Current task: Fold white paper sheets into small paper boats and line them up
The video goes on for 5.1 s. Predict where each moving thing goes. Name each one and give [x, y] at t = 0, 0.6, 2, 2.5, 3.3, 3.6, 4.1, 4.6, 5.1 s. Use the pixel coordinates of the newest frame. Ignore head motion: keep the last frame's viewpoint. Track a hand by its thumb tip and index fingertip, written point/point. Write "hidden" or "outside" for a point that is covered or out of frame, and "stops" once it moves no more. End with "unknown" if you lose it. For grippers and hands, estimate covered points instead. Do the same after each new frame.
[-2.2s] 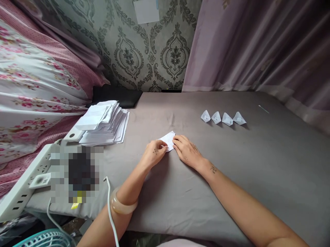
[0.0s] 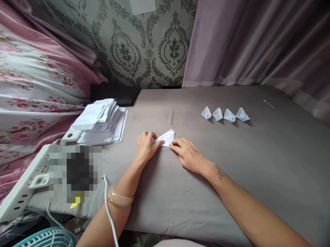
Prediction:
left hand: [163, 141]/[157, 139] [161, 140]/[161, 139] [164, 141]/[165, 141] [161, 142]/[165, 143] [164, 141]/[160, 148] [163, 141]/[160, 138] [161, 134]/[156, 132] [162, 131]/[160, 130] [167, 142]/[165, 140]
right hand: [180, 151]/[168, 147] [168, 146]/[170, 149] [170, 141]/[170, 137] [175, 140]/[172, 142] [171, 145]/[169, 141] [176, 140]/[177, 141] [174, 140]/[169, 133] [171, 142]/[166, 141] [173, 144]/[173, 141]

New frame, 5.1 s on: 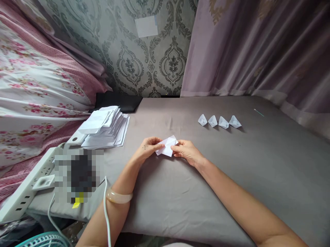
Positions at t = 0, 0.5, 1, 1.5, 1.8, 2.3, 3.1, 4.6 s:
folded white paper sheet: [167, 146] [170, 147] [171, 145] [167, 146] [169, 143] [169, 142] [168, 144] [173, 150]
left hand: [166, 146]/[165, 144] [168, 145]/[167, 145] [168, 143]/[168, 142] [163, 136]/[170, 144] [167, 145]/[169, 145] [166, 144]/[167, 142] [168, 143]/[168, 141] [166, 147]/[169, 148]
right hand: [172, 147]/[172, 145] [173, 145]/[170, 138] [180, 140]/[174, 135] [175, 143]/[174, 146] [175, 143]/[174, 145] [175, 141]/[172, 140] [173, 142]/[169, 140] [181, 146]/[176, 148]

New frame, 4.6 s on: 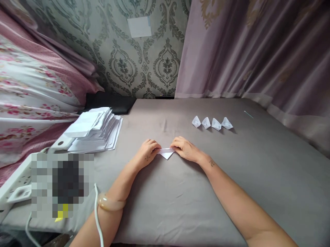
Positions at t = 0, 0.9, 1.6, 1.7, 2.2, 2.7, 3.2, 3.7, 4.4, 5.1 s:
folded white paper sheet: [166, 152] [166, 153] [175, 146] [175, 148] [181, 151] [173, 151] [174, 148] [172, 148] [175, 151] [175, 155]
left hand: [160, 149]/[162, 151] [162, 152]/[161, 152] [169, 152]/[164, 156] [170, 156]/[166, 158] [185, 141]/[185, 140] [174, 146]/[171, 143] [173, 144]/[173, 139] [172, 144]/[172, 139] [175, 145]/[177, 141] [175, 145]/[176, 145]
right hand: [174, 148]/[169, 150] [171, 150]/[167, 147] [173, 143]/[174, 142] [175, 144]/[175, 144] [182, 144]/[185, 143] [177, 150]/[174, 148] [179, 149]/[174, 145] [177, 150]/[173, 138] [179, 144]/[175, 145] [179, 146]/[173, 149]

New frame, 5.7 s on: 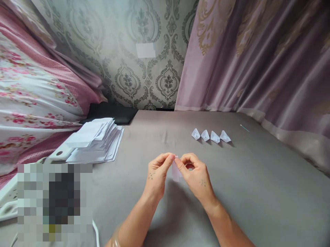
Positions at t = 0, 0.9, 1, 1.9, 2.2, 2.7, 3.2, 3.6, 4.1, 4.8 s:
folded white paper sheet: [176, 169] [175, 172] [174, 173] [173, 175] [176, 174] [178, 177] [189, 175] [182, 153] [188, 158] [189, 155]
left hand: [173, 156]/[176, 158] [173, 157]/[173, 161] [172, 158]/[171, 162] [174, 157]/[174, 160] [175, 158]/[175, 160] [177, 160]/[175, 164] [178, 167]/[186, 165] [179, 161]/[178, 164] [187, 167]/[185, 170] [187, 167]/[187, 171]
right hand: [176, 160]/[179, 165] [175, 161]/[174, 155] [175, 162]/[172, 156] [179, 165]/[170, 158] [178, 158]/[174, 161] [176, 160]/[175, 166] [183, 161]/[183, 166] [192, 150]/[182, 156] [187, 155]/[187, 161] [188, 152]/[188, 157]

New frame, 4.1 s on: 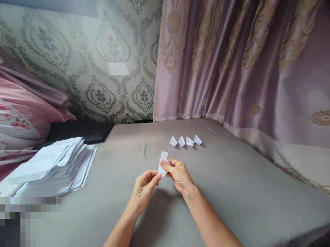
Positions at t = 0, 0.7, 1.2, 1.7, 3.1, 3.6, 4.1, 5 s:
folded white paper sheet: [163, 165] [164, 163] [153, 173] [149, 172] [152, 177] [152, 180] [152, 181] [147, 185]
left hand: [163, 175]/[162, 178] [162, 175]/[164, 179] [148, 167]/[150, 166] [146, 166]/[149, 162] [153, 169]/[154, 165] [150, 168]/[151, 167] [149, 167]/[151, 167] [148, 168]/[149, 170]
right hand: [162, 163]/[163, 169] [162, 160]/[164, 165] [149, 173]/[151, 171] [155, 171]/[148, 164] [155, 168]/[151, 171] [153, 170]/[153, 176] [151, 169]/[150, 169] [155, 177]/[145, 171]

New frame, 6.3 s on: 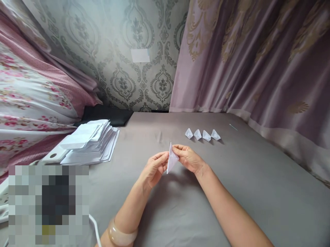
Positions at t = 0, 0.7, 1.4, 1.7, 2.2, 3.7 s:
folded white paper sheet: [172, 158] [172, 161] [166, 155] [164, 156] [165, 156] [164, 160]
left hand: [169, 154]/[171, 154] [177, 162]/[177, 155] [165, 158]/[165, 149] [165, 157]/[165, 148] [165, 152]/[164, 150] [162, 165]/[163, 163]
right hand: [173, 148]/[171, 151] [173, 152]/[171, 155] [173, 158]/[168, 148] [174, 158]/[164, 149] [169, 152]/[168, 155] [173, 163]/[163, 161]

